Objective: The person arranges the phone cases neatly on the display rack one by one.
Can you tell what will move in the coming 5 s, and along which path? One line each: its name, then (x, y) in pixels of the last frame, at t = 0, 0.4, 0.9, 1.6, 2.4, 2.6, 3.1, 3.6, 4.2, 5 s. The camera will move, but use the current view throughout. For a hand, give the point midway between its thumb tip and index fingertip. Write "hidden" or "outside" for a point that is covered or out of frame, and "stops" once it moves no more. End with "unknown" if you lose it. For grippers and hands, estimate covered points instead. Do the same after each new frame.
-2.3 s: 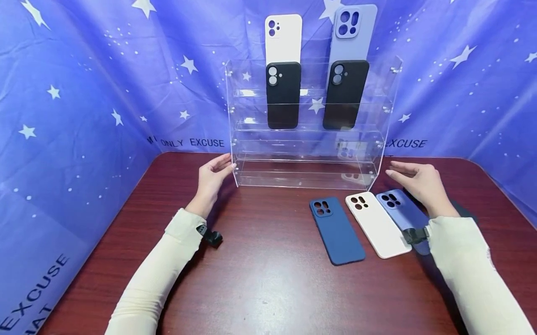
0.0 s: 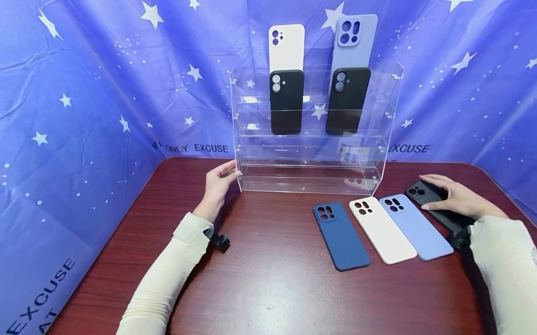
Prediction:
black phone case: (441, 207) (442, 203) (449, 198) (382, 150) (309, 107) (297, 110) (282, 131) (283, 137) stops
right hand: (429, 191) (435, 181) (440, 174) (402, 126) (328, 88) (315, 92) (296, 111) (297, 120) (299, 124) (322, 131)

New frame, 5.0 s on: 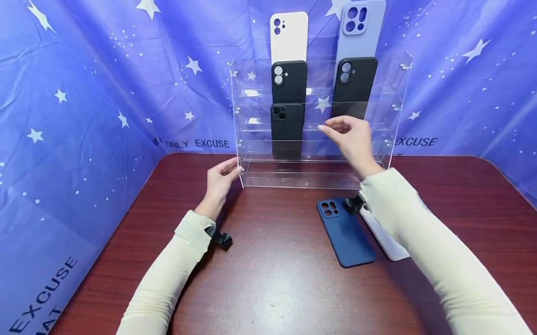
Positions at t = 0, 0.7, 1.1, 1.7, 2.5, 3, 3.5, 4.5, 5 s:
lavender phone case: (428, 224) (428, 224) (428, 224) (428, 224) (424, 224) (426, 221) (427, 217) (392, 106) (359, 100)
right hand: (326, 125) (384, 178) (405, 190) (409, 198) (409, 202) (409, 193) (418, 180) (423, 68) (386, 69)

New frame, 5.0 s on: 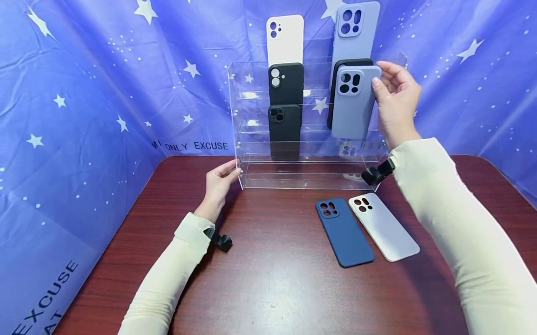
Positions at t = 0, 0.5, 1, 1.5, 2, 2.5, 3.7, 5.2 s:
lavender phone case: (354, 101) (348, 121) (347, 130) stops
right hand: (381, 70) (375, 87) (372, 100) (372, 103) (381, 144) (382, 192) (373, 205) (379, 180)

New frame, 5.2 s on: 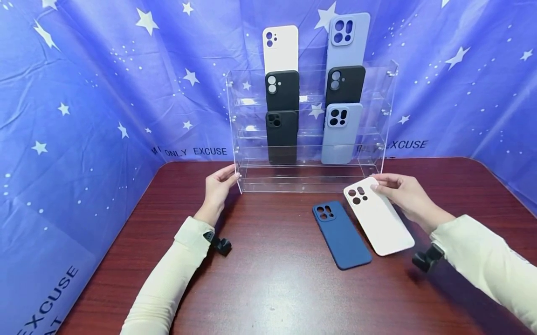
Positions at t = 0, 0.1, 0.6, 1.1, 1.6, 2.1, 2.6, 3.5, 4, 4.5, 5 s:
cream phone case: (378, 216) (376, 209) (330, 169) (296, 147) (284, 147) (281, 157) (280, 164) (285, 166) stops
right hand: (374, 182) (375, 175) (346, 139) (315, 121) (299, 123) (294, 134) (292, 143) (303, 154) (312, 158) (328, 194) (338, 211)

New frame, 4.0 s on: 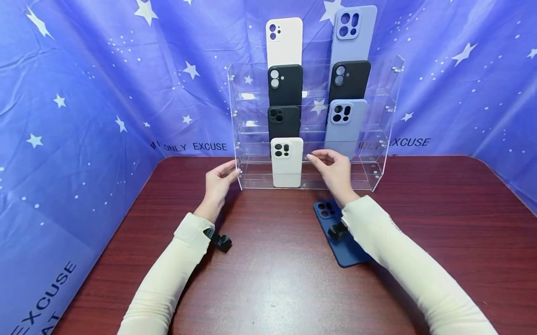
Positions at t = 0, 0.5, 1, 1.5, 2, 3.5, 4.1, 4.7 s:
navy blue phone case: (341, 237) (341, 237) (341, 237) (349, 233) (349, 234) (361, 150) (357, 145) hidden
right hand: (314, 155) (330, 192) (339, 209) (335, 212) (334, 211) (380, 116) (376, 120) unknown

